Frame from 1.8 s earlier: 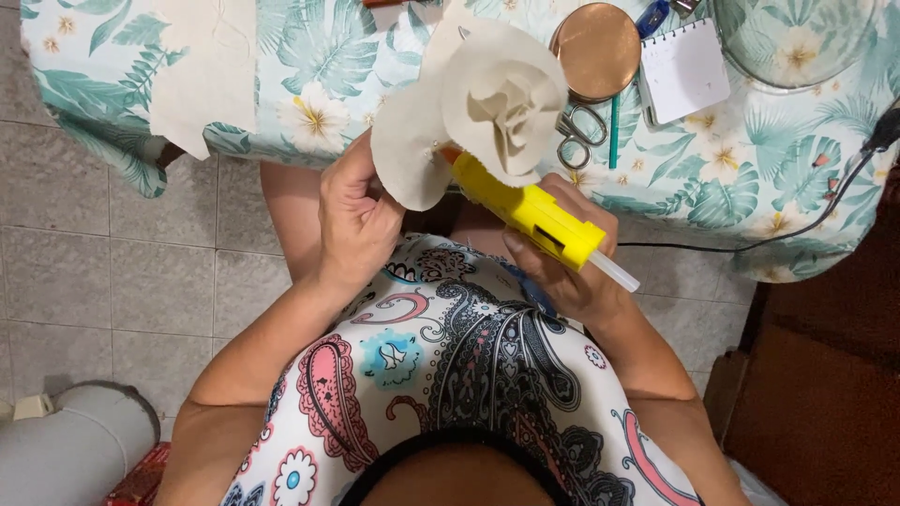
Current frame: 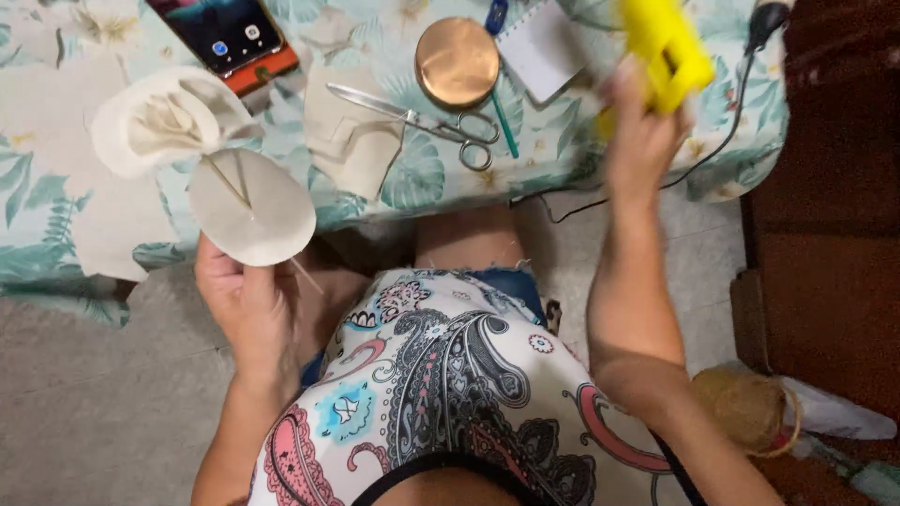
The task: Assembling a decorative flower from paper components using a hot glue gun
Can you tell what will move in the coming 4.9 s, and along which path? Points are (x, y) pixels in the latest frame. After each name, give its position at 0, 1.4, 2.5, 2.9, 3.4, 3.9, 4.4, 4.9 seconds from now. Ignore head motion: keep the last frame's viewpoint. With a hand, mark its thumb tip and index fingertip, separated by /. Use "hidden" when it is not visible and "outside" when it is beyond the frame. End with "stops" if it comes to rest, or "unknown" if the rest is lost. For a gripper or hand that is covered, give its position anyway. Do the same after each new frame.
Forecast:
yellow hot glue gun: (661, 49) (621, 49) stops
cream paper flower on a skewer: (190, 141) (314, 160) (315, 131) (322, 127) (316, 128) (327, 183) (313, 211) (276, 185)
left hand: (267, 238)/(249, 207) (327, 230)/(320, 219) (343, 233)/(352, 226) (346, 232)/(354, 225) (328, 227)/(342, 220) (337, 232)/(309, 199) (312, 225)/(290, 219) (272, 210)/(258, 178)
right hand: (617, 82)/(614, 82) (358, 240)/(382, 199) (341, 133)/(353, 148) (346, 129)/(356, 139) (347, 167)/(331, 163) (324, 179)/(324, 171) (317, 218)/(324, 185) (314, 214)/(329, 166)

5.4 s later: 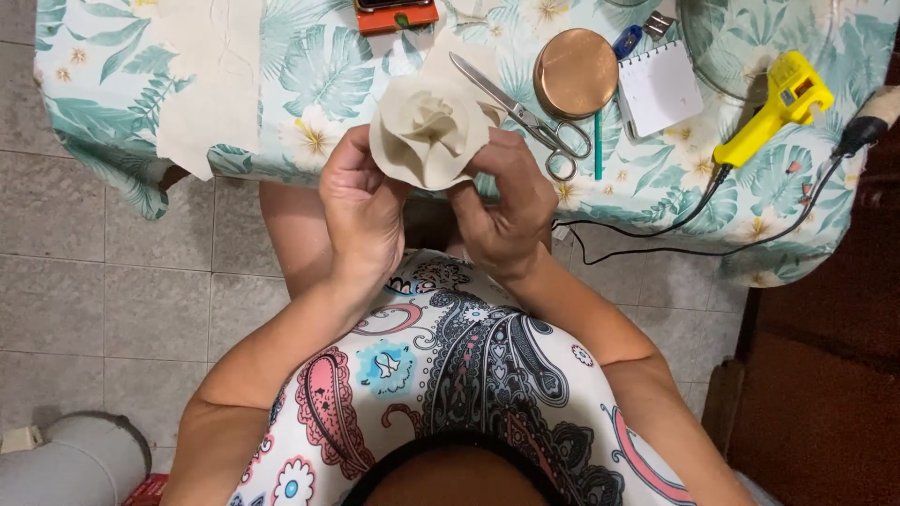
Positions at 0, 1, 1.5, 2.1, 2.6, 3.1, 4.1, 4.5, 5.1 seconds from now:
cream paper flower on a skewer: (429, 132) (420, 150) (429, 158) (437, 174) (450, 180) (419, 157) (406, 157) (390, 144) (407, 157)
left hand: (419, 154)/(402, 137) (409, 184)/(400, 162) (421, 184)/(404, 158) (430, 188)/(416, 167) (434, 192)/(423, 187) (412, 170)/(418, 139) (395, 187)/(397, 153) (385, 176)/(383, 151) (408, 193)/(407, 151)
right hand: (444, 167)/(455, 161) (428, 200)/(448, 186) (446, 190)/(459, 193) (445, 207)/(470, 213) (452, 204)/(479, 212) (448, 203)/(475, 180) (440, 215)/(480, 200) (514, 237)/(529, 219) (446, 189)/(452, 177)

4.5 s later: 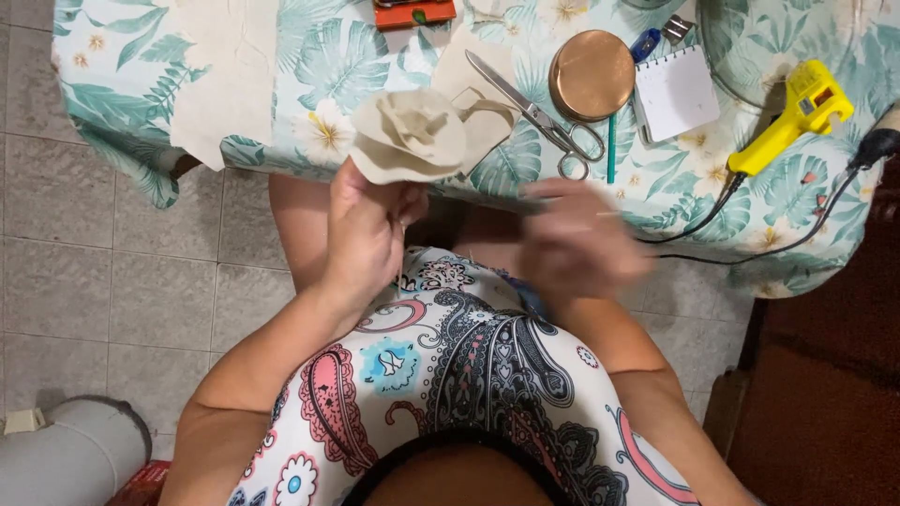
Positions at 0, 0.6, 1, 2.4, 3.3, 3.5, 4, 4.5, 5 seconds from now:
cream paper flower on a skewer: (408, 138) (425, 152) (431, 128) (471, 185) (426, 127) (430, 129) (432, 139) (446, 134) (460, 128)
left hand: (401, 170)/(400, 145) (423, 189)/(424, 145) (422, 160)/(417, 138) (444, 201)/(452, 211) (412, 157)/(412, 137) (423, 159)/(417, 140) (422, 172)/(412, 161) (432, 153)/(423, 152) (430, 152)/(436, 147)
right hand: (532, 237)/(549, 220) (464, 186)/(472, 174) (451, 173)/(463, 154) (470, 211)/(501, 232) (451, 179)/(478, 160) (448, 180)/(458, 166) (448, 188)/(458, 182) (449, 182)/(460, 165) (457, 178)/(465, 170)

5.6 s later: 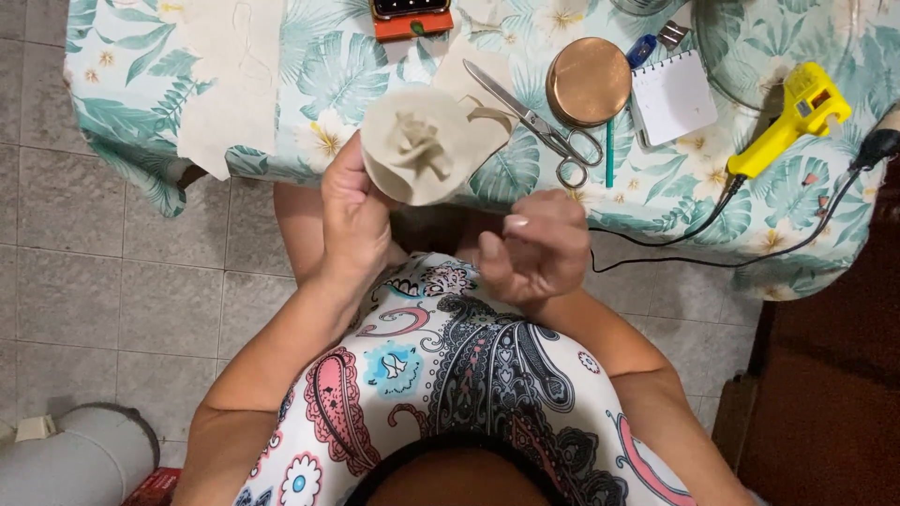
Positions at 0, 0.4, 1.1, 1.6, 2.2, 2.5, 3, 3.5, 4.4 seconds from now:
cream paper flower on a skewer: (416, 145) (428, 132) (445, 155) (454, 179) (423, 144) (421, 147) (423, 130) (423, 113) (455, 133)
left hand: (406, 163)/(415, 145) (424, 153)/(420, 133) (431, 170)/(429, 160) (441, 188)/(433, 188) (421, 171)/(415, 135) (419, 157)/(407, 123) (417, 148)/(410, 135) (417, 140)/(421, 122) (441, 171)/(436, 164)
right hand: (485, 230)/(508, 218) (465, 182)/(494, 162) (461, 181)/(473, 180) (464, 207)/(481, 209) (461, 194)/(506, 166) (422, 195)/(435, 160) (438, 202)/(424, 196) (442, 182)/(436, 188) (473, 153)/(474, 148)

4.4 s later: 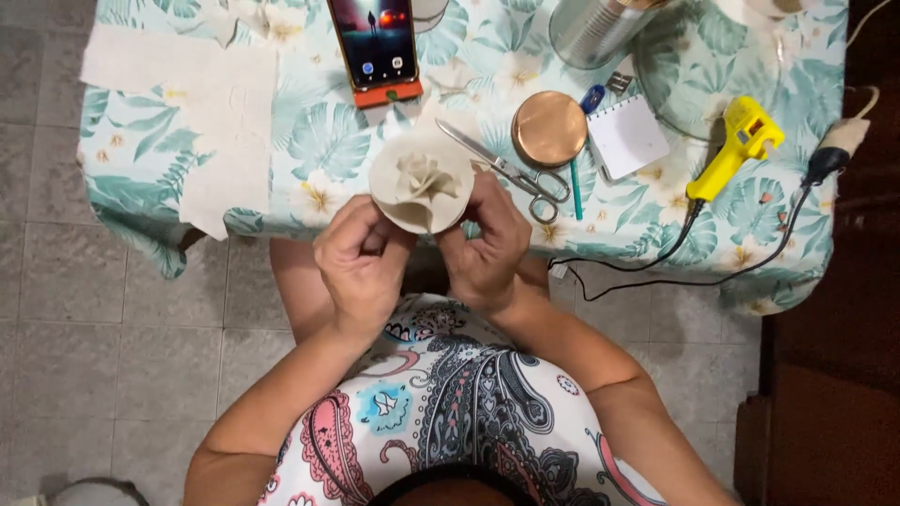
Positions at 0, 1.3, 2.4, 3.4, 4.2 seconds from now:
cream paper flower on a skewer: (420, 183) (435, 193) (450, 204) (396, 186) (405, 203)
left hand: (414, 216)/(408, 211) (411, 221)/(418, 224) (424, 229)/(429, 231) (391, 212)/(385, 202) (403, 208)/(392, 199)
right hand: (434, 200)/(437, 195) (448, 212)/(457, 184) (462, 254)/(488, 195) (437, 209)/(450, 209) (434, 241)/(460, 220)

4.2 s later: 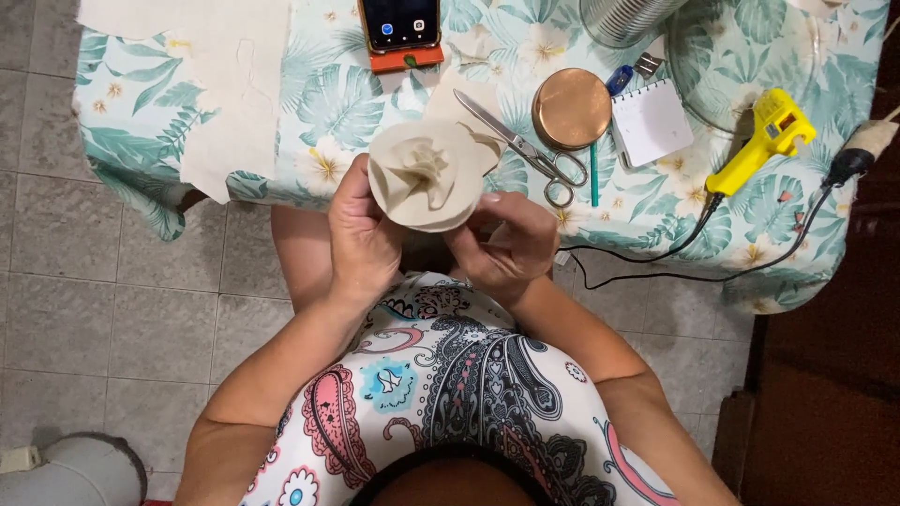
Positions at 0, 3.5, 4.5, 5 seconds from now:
cream paper flower on a skewer: (425, 176) hidden hidden outside
skewer of stacked cream paper circles: hidden hidden outside (729, 169)
left hand: (422, 181)/(411, 171) (401, 466)/(400, 463) (323, 420)/(318, 477) (391, 186)/(392, 200)
right hand: (453, 218)/(483, 197) (694, 34)/(717, 24) outside (601, 174)/(555, 192)

